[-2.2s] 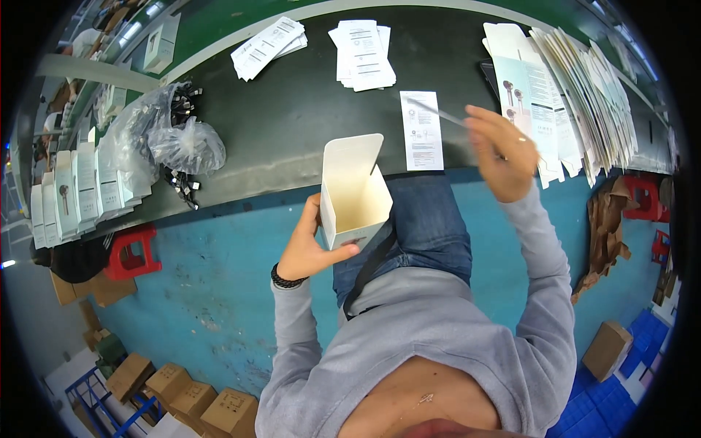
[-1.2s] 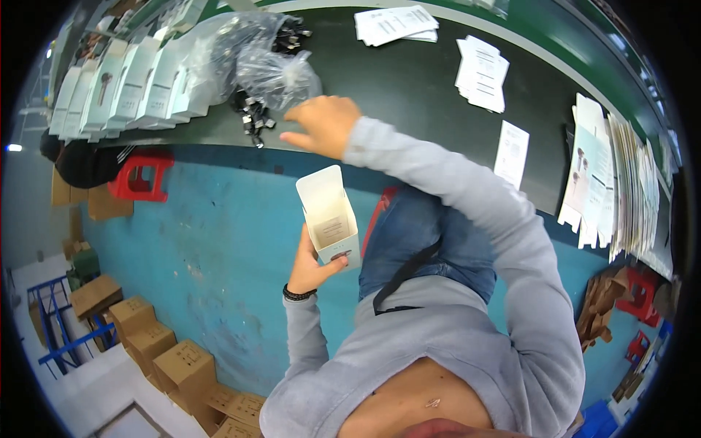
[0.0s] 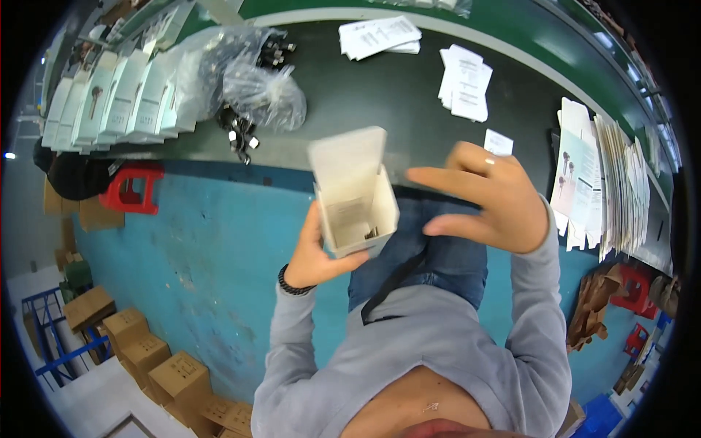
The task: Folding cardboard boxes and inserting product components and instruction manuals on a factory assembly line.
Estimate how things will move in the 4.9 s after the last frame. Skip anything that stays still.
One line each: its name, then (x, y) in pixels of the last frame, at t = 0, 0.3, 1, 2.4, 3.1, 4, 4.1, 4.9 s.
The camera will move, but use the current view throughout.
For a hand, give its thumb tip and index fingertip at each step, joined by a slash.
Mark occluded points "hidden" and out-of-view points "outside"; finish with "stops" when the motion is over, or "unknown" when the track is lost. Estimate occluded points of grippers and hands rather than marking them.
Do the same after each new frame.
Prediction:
pale blue product carton: (355, 199) (330, 45) outside outside stops
pale blue product carton: (576, 173) (576, 173) (571, 180) (477, 227) (435, 219) (475, 218) (471, 225) (448, 243)
left hand: (364, 256)/(343, 196) (315, 54)/(310, 43) outside (446, 264)/(533, 239) (454, 245)/(426, 168) (472, 280)/(469, 194) (467, 290)/(479, 206) (467, 302)/(469, 252)
right hand: (433, 239)/(422, 181) (573, 203)/(578, 174) (552, 252)/(567, 219) (534, 269)/(505, 253) (462, 263)/(462, 222) (461, 266)/(505, 183) (457, 268)/(495, 189) (452, 239)/(456, 222)

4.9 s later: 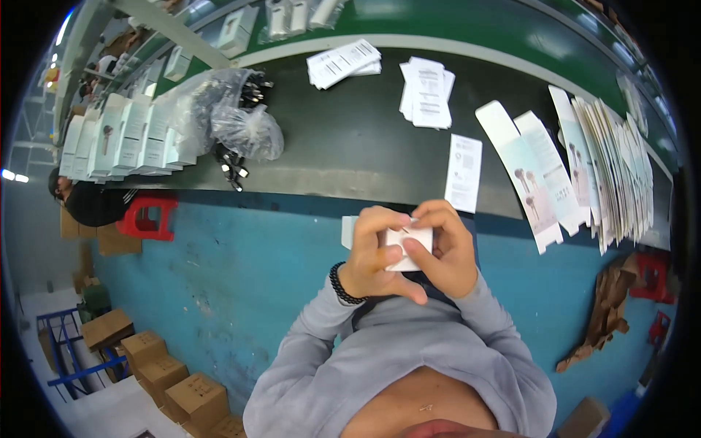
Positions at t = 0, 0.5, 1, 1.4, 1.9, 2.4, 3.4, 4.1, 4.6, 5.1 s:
pale blue product carton: (405, 247) (400, 239) (388, 243) (392, 249) (373, 288) (362, 269) (368, 223) (361, 231) (289, 247) (303, 240)
white instruction leaflet: (463, 173) (463, 173) (463, 173) (463, 173) (463, 173) (463, 173) (452, 196) (359, 201) (288, 255) (295, 248)
coiled black USB cable: hidden hidden hidden hidden hidden hidden hidden hidden (243, 166) (283, 204)
left hand: (428, 305)/(394, 251) (422, 305)/(386, 225) (399, 311)/(354, 221) (394, 306)/(373, 208) (291, 252)/(354, 187) (351, 289)/(375, 219) (365, 261)/(350, 205) (353, 270)/(341, 217) (308, 282)/(279, 247) (317, 274)/(281, 239)
right hand: (410, 243)/(412, 227) (407, 246)/(403, 211) (391, 283)/(391, 223) (386, 291)/(397, 218) (390, 300)/(387, 251) (436, 260)/(446, 209) (511, 174)/(508, 163) (381, 191)/(369, 181) (245, 177)/(251, 165) (305, 186)/(287, 180)

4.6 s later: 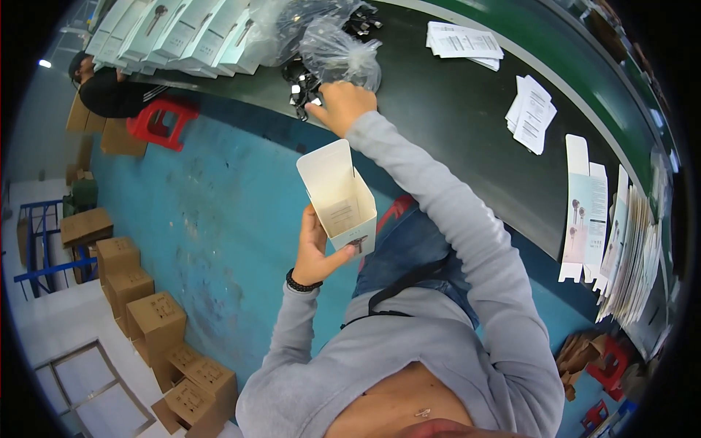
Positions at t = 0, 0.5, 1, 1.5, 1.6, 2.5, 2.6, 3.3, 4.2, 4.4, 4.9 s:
pale blue product carton: (340, 203) (357, 200) (414, 152) outside outside outside stops
pale blue product carton: (584, 214) (584, 214) (584, 214) (580, 207) (575, 211) (505, 186) (487, 212) (492, 239) (509, 250) (513, 260) (500, 253)
white instruction leaflet: (338, 212) (349, 206) (422, 155) hidden hidden hidden hidden hidden hidden hidden hidden
coiled black USB cable: (314, 96) (385, 159) hidden hidden hidden hidden hidden hidden hidden hidden hidden
left hand: (352, 249)/(329, 199) (362, 242)/(334, 192) (422, 199)/(397, 117) outside outside (508, 255)/(557, 272) (499, 251)/(545, 263) (474, 311)/(530, 204) (518, 266)/(543, 219) (515, 271)/(541, 237) (493, 321)/(540, 266)
right hand: (313, 108)/(323, 99) (417, 151)/(404, 136) (554, 230)/(567, 204) (557, 268)/(583, 247) (550, 280)/(577, 254) (564, 269)/(564, 257) (544, 277)/(553, 260) (489, 276)/(505, 223) (529, 266)/(539, 236) (536, 275)/(538, 245) (499, 254)/(514, 221)

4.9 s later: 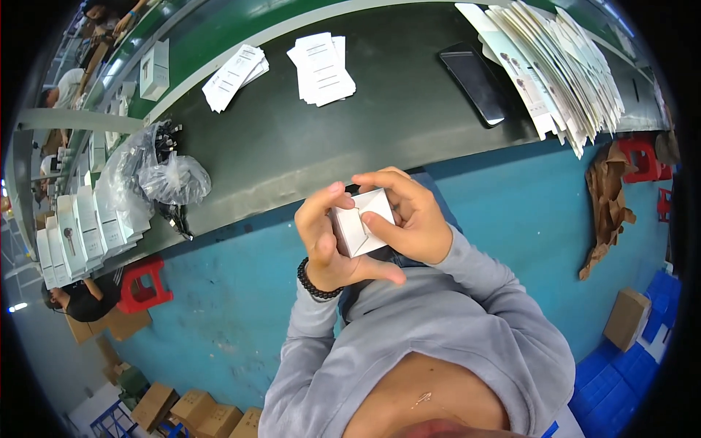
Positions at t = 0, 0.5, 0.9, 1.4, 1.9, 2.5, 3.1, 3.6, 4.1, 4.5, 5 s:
pale blue product carton: (363, 222) (331, 274) (307, 247) (310, 233) (301, 218) (325, 206) (278, 259) (255, 268) (284, 240) (199, 149) (186, 42)
white instruction leaflet: hidden (316, 69) (316, 69) (319, 72) (318, 78) (304, 167) (268, 265) (249, 278) hidden hidden hidden
coiled black USB cable: hidden hidden hidden hidden hidden hidden (159, 241) (172, 221) (219, 265) hidden hidden
left hand: (410, 283)/(326, 242) (225, 291)/(231, 212) (314, 306)/(293, 239) (321, 290)/(304, 231) (317, 270)/(298, 217) (334, 252)/(307, 211) (306, 290)/(276, 263) (285, 289)/(257, 273) (306, 274)/(264, 246) (197, 168)/(207, 150) (170, 40)/(176, 47)
right hand: (368, 220)/(356, 181) (373, 271)/(337, 246) (327, 120)/(302, 91) (337, 82)/(336, 76) (342, 90)/(345, 83) (373, 114)/(336, 122) (208, 222)/(191, 209) (184, 218)/(180, 214) (282, 258)/(255, 253) (455, 103)/(448, 65) (538, 114)/(544, 82)

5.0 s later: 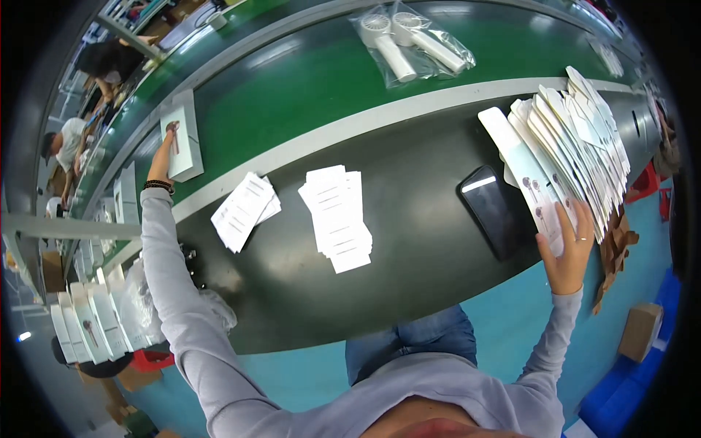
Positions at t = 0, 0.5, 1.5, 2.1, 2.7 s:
pale blue product carton: (182, 137) (165, 150) stops
pale blue product carton: (526, 181) (521, 185) (363, 366) (340, 358) (389, 371)
left hand: (164, 135)/(171, 139) (142, 146)/(133, 144) (358, 381)/(388, 369) (333, 424)/(347, 359) (398, 420)/(341, 397)
right hand: (549, 234)/(561, 205) (538, 253)/(550, 230) (431, 366)/(421, 342) (389, 384)/(376, 336) (389, 401)/(391, 344)

